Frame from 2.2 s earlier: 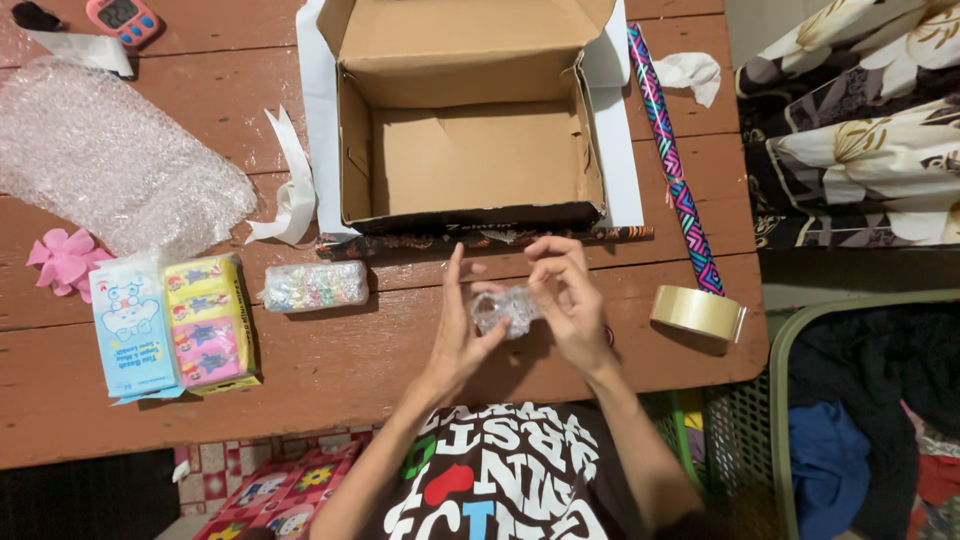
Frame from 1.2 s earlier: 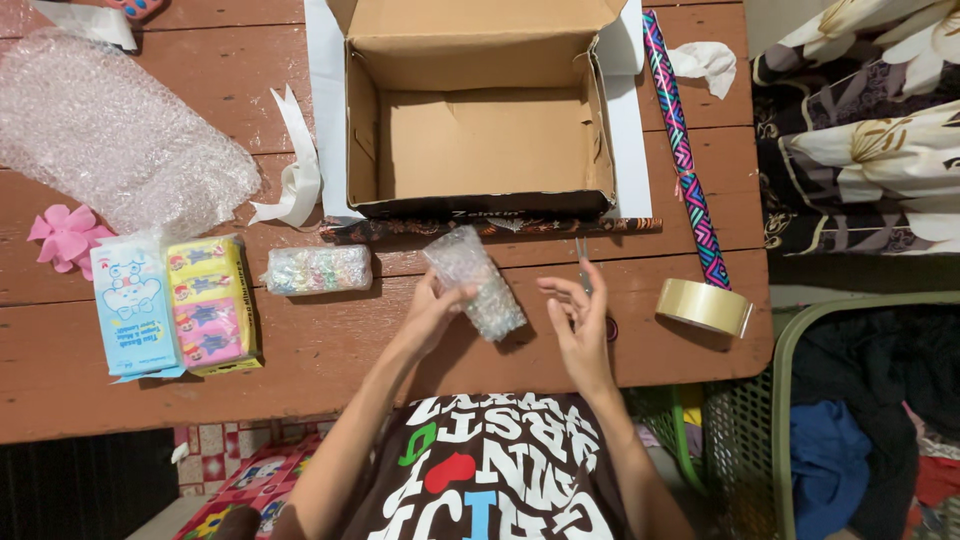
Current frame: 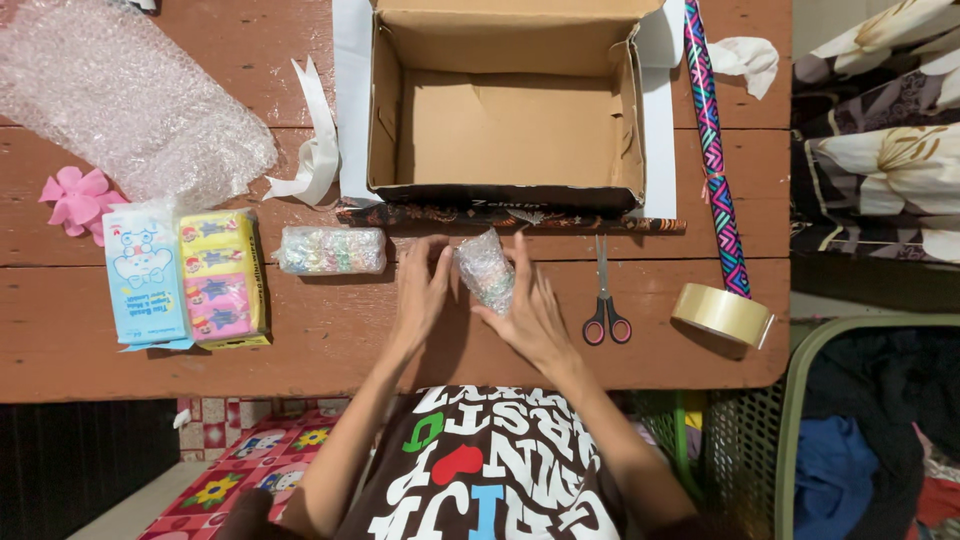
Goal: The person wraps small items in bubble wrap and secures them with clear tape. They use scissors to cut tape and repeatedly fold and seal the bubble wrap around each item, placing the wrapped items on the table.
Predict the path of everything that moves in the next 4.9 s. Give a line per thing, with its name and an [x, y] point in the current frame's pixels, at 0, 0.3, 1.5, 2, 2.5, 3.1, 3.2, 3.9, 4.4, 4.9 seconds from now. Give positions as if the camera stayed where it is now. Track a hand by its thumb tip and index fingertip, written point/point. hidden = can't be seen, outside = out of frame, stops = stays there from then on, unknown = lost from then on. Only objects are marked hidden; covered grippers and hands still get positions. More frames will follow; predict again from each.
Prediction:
small bubble-wrapped item: [487, 272] [500, 296] [529, 304] [522, 299] [524, 306] [529, 307] [530, 307] [527, 314] [526, 317] [524, 306]
left hand: [447, 250]/[443, 240] [468, 264]/[465, 270] [482, 298]/[481, 284] [484, 300]/[484, 296] [484, 315]/[485, 298] [492, 313]/[488, 298] [491, 314]/[487, 298] [491, 314]/[484, 307] [491, 316]/[484, 310] [498, 321]/[483, 296]
right hand: [480, 311]/[526, 237] [511, 330]/[541, 258] [500, 319]/[514, 262] [498, 317]/[501, 248] [482, 287]/[486, 279] [486, 286]/[494, 277] [488, 286]/[497, 278] [482, 294]/[478, 271] [482, 289]/[480, 273] [501, 264]/[505, 245]

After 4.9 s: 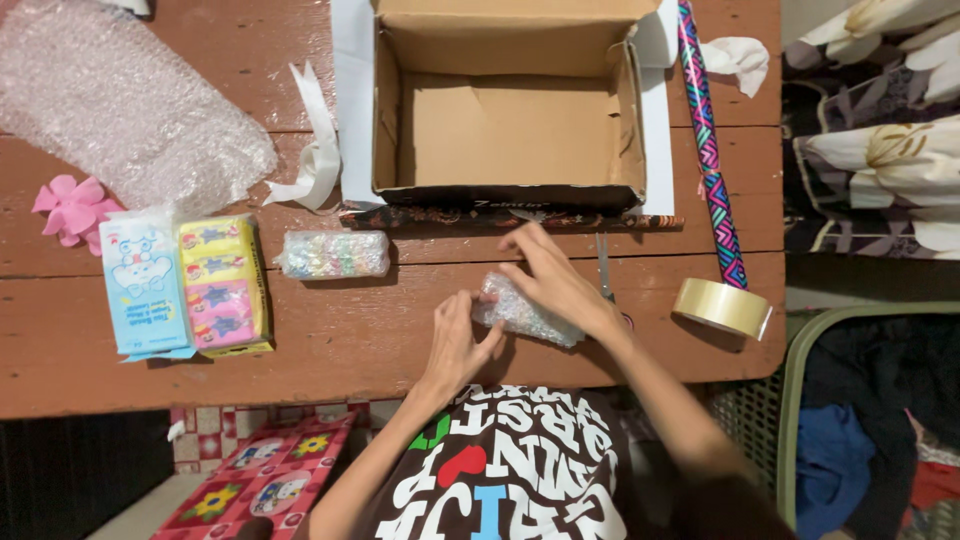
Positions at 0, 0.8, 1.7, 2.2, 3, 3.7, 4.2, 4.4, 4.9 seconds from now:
small bubble-wrapped item: [528, 310] [548, 315] [585, 329] stops
roll of clear tape: [722, 307] [722, 307] [704, 299] [660, 283] [609, 279] [610, 260] [598, 257] stops
black and red scissors: [606, 285] [606, 285] [606, 285] [606, 285] [606, 285] [606, 285] [621, 326] [643, 333] [638, 277]
left hand: [502, 326]/[486, 301] [495, 325]/[492, 292] [680, 339]/[679, 297] [657, 286]/[651, 274] [594, 287]/[605, 259] [587, 252]/[588, 244] [576, 248]/[569, 237] [572, 246]/[568, 235] [572, 250]/[566, 243]
right hand: [504, 268]/[507, 250] [664, 334]/[684, 318] [693, 322]/[742, 303] [653, 315]/[692, 275] [603, 311]/[632, 268] [634, 325]/[653, 305] [621, 360]/[634, 351] [651, 359]/[651, 344] [606, 279]/[645, 261]

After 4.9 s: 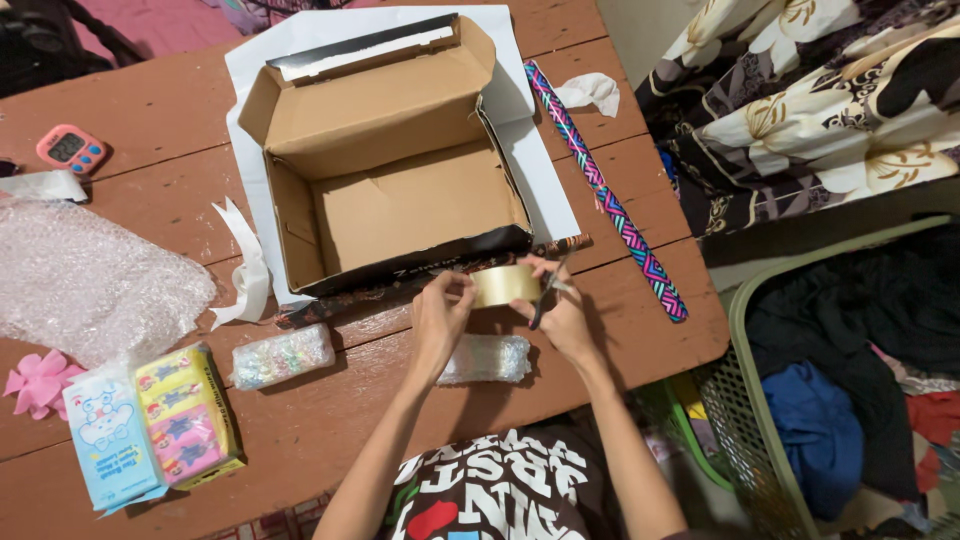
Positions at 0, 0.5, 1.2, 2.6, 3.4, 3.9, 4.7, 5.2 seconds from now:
roll of clear tape: [504, 285] [528, 308] [536, 295] [542, 299] [541, 299] [541, 301] [643, 278] [643, 278]
black and red scissors: [546, 291] [565, 327] [575, 309] [511, 357] [512, 351] [512, 339] [514, 330] [558, 411]
left hand: [472, 285]/[468, 281] [492, 294]/[488, 292] [499, 282]/[495, 278] [502, 311]/[500, 292] [501, 309]/[500, 293] [500, 309]/[499, 295] [483, 307]/[486, 294] [465, 364]/[480, 340]
right hand: [509, 302]/[536, 276] [521, 327]/[560, 308] [554, 321]/[582, 287] [491, 379]/[494, 386] [496, 371]/[498, 379] [497, 358]/[506, 375] [500, 358]/[501, 361] [556, 464]/[564, 439]

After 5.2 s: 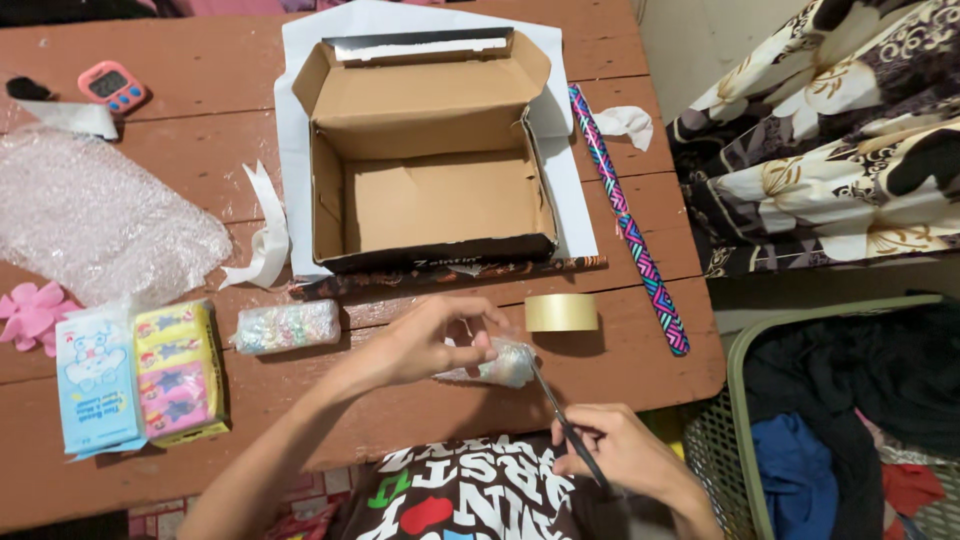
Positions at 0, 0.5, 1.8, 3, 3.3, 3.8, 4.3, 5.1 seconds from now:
small bubble-wrapped item: [492, 363] [505, 368] [495, 359] [462, 351] [459, 336] [443, 346] [446, 350] [457, 348]
black and red scissors: [562, 418] [550, 437] [577, 430] [574, 343] stops
left hand: [487, 353]/[503, 333] [480, 387]/[512, 354] [474, 380]/[509, 310] [417, 361]/[381, 328] [420, 348]/[388, 317] [433, 356]/[400, 312] [439, 361]/[408, 309] [454, 354]/[422, 303]
right hand: [555, 469]/[565, 446] [540, 491]/[556, 456] [549, 447]/[562, 417] [476, 379]/[467, 322] [447, 361]/[481, 301] [440, 369]/[463, 307] [448, 350]/[466, 311] [458, 339]/[474, 307]

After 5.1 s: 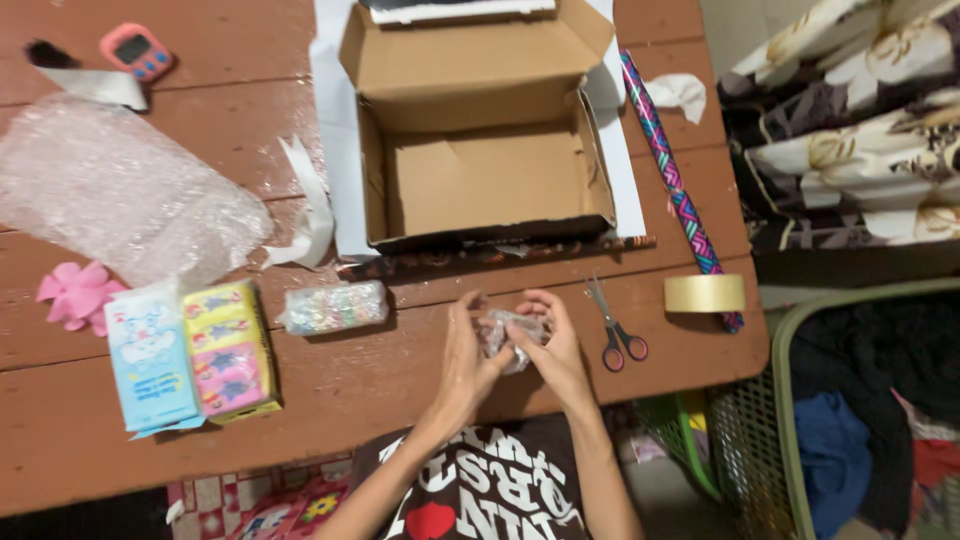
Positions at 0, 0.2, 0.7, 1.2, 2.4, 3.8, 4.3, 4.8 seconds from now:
right hand: [513, 329]/[528, 295] [547, 338]/[558, 327] [533, 339]/[531, 320] [534, 340]/[534, 327] [527, 342]/[527, 332] [534, 347]/[535, 339] [535, 354]/[533, 346] [539, 350]/[540, 348]

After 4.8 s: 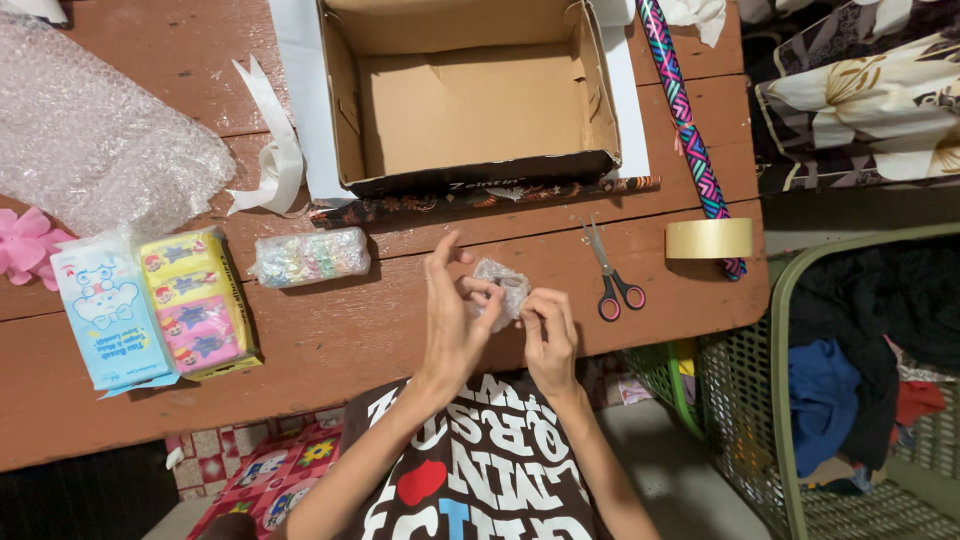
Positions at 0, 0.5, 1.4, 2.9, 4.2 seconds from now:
left hand: [495, 293]/[454, 235] [503, 305]/[465, 255] [514, 300]/[471, 238] [489, 301]/[435, 235] [492, 304]/[442, 243]
right hand: [526, 308]/[527, 306] [527, 308]/[528, 301] [527, 317]/[531, 316] [505, 305]/[567, 240] [506, 295]/[559, 236]

